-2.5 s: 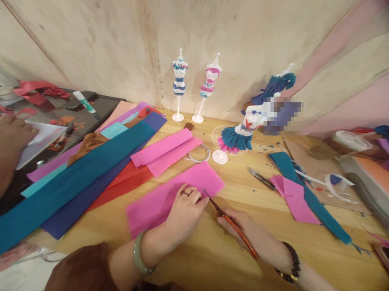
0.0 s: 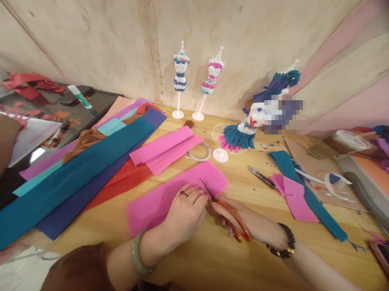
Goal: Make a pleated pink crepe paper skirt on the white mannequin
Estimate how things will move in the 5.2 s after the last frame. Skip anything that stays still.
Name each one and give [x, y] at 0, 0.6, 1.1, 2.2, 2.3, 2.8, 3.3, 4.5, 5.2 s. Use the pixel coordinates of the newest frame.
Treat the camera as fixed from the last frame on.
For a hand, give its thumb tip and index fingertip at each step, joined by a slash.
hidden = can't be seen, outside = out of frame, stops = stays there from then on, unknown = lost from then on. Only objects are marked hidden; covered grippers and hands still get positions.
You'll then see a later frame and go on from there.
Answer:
orange-handled scissors: [224, 209] [225, 211] [225, 212] [230, 221] [229, 219] [218, 205] [216, 202] [217, 198] [217, 199]
left hand: [200, 199]/[206, 204] [199, 200]/[207, 204] [198, 201]/[207, 203] [195, 196]/[202, 196] [192, 192]/[199, 191] [196, 196]/[202, 198] [197, 201]/[207, 201] stops
right hand: [208, 202]/[218, 215] [209, 207]/[217, 215] [209, 208]/[216, 216] [217, 209]/[225, 231] [217, 209]/[224, 233] [204, 196]/[211, 218] [203, 187]/[210, 211] [198, 194]/[210, 202] [198, 193]/[210, 204]

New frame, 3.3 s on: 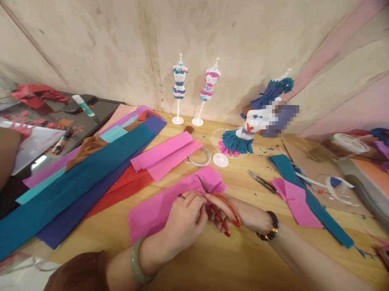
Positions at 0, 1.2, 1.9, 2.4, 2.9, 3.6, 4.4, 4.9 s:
large folded pink crepe paper sheet: [164, 206] [162, 208] [163, 208] [163, 209] [162, 208] [163, 209] [175, 221] [175, 222]
left hand: [199, 207]/[208, 206] [198, 208]/[208, 208] [199, 209]/[207, 209] [199, 209]/[206, 210] [197, 209]/[205, 209] [197, 211]/[206, 210] [200, 182]/[192, 183] [200, 185]/[197, 187]
right hand: [203, 193]/[211, 217] [199, 200]/[211, 208] [200, 199]/[211, 210] [200, 196]/[211, 211] [198, 195]/[207, 204] [196, 200]/[209, 206] [209, 208]/[211, 212] [206, 205]/[215, 214]

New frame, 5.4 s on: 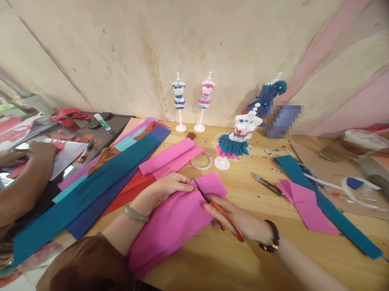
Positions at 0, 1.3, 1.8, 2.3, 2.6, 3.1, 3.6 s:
orange-handled scissors: [218, 210] [209, 209] [209, 207] [258, 237] [289, 195] [275, 156] [287, 168]
large folded pink crepe paper sheet: [173, 221] [173, 224] [174, 222] [138, 194] [136, 178] [126, 181] [126, 181]
left hand: [198, 189]/[197, 191] [199, 189]/[199, 191] [202, 188]/[198, 191] [162, 160]/[158, 162] [153, 151]/[150, 147] [180, 161]/[182, 160] [209, 176]/[205, 178]
right hand: [201, 205]/[211, 216] [200, 206]/[208, 213] [200, 203]/[204, 209] [245, 239]/[240, 227] [282, 195]/[275, 186] [263, 160]/[267, 155] [224, 191]/[229, 196]

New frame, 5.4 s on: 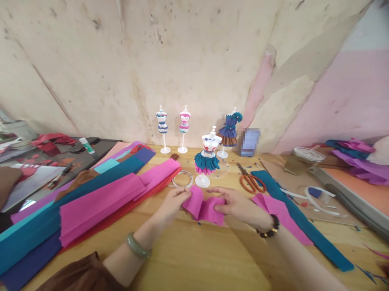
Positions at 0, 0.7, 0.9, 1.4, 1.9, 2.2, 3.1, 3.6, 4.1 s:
narrow pink crepe paper strip: [204, 207] [218, 207] [226, 217] [200, 188] [206, 192] [194, 185] [211, 216] [246, 200] [239, 199]
left hand: [193, 192]/[189, 200] [197, 201]/[195, 197] [199, 209]/[197, 209] [178, 183]/[175, 183] [178, 179]/[175, 184] [179, 181]/[180, 181] [201, 204]/[203, 194] [188, 192]/[184, 194] [188, 194]/[186, 185]
right hand: [215, 210]/[205, 193] [225, 198]/[224, 203] [235, 199]/[232, 203] [230, 193]/[225, 194] [258, 212]/[245, 212] [212, 198]/[204, 185] [218, 209]/[208, 209] [247, 187]/[247, 192] [247, 185]/[247, 186]

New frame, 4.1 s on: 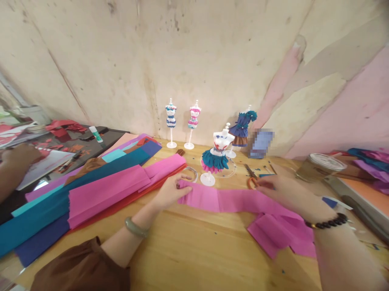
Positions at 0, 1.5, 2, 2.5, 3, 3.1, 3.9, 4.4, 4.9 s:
narrow pink crepe paper strip: [246, 201] [233, 217] [227, 217] [228, 217] [239, 229] [241, 231] [262, 237] [259, 239] [243, 233]
white mannequin with teal and pink skirt: [216, 155] [216, 155] [216, 155] [216, 155] [216, 155] [216, 155] [199, 174] [202, 177] [203, 177]
left hand: [193, 190]/[191, 181] [206, 192]/[197, 197] [202, 189]/[197, 197] [192, 179]/[191, 187] [230, 145]/[214, 123] [230, 140]/[218, 126] [205, 153]/[209, 129] [212, 156]/[211, 138] [212, 157]/[212, 138]
right hand: [256, 187]/[255, 189] [208, 207]/[213, 208] [205, 201]/[219, 206] [209, 202]/[219, 210] [216, 212]/[212, 214] [216, 214]/[211, 213] [232, 209]/[231, 217] [221, 204]/[208, 203] [212, 195]/[200, 185]

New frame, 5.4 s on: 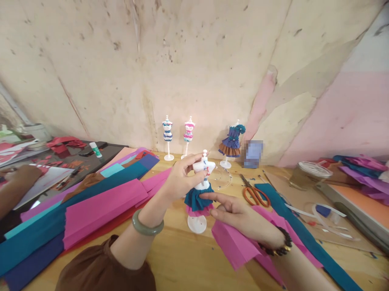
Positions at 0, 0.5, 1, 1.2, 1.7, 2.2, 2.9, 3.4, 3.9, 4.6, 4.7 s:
narrow pink crepe paper strip: [244, 246] [257, 250] [264, 246] [264, 243] [263, 250] [283, 242] [285, 245] [284, 242] [286, 244] [273, 252] [271, 249]
white mannequin with teal and pink skirt: [200, 192] [200, 190] [187, 179] [183, 177] [191, 179] [197, 181] [196, 182] [192, 178] [190, 177] [196, 183] [196, 183]
left hand: [208, 172]/[208, 154] [208, 175]/[209, 159] [182, 160]/[185, 146] [177, 157]/[179, 143] [189, 160]/[189, 154] [194, 162]/[193, 153] [195, 162]/[193, 154] [191, 161]/[189, 155] [188, 160]/[187, 154] [196, 163]/[196, 152] [197, 164]/[197, 153]
right hand: [207, 212]/[196, 199] [233, 225]/[221, 218] [233, 217]/[227, 224] [234, 216]/[231, 221] [216, 214]/[207, 211] [206, 199]/[213, 214] [204, 203]/[204, 214] [211, 213]/[196, 195] [213, 218]/[197, 202] [238, 212]/[225, 203] [235, 212]/[222, 202]

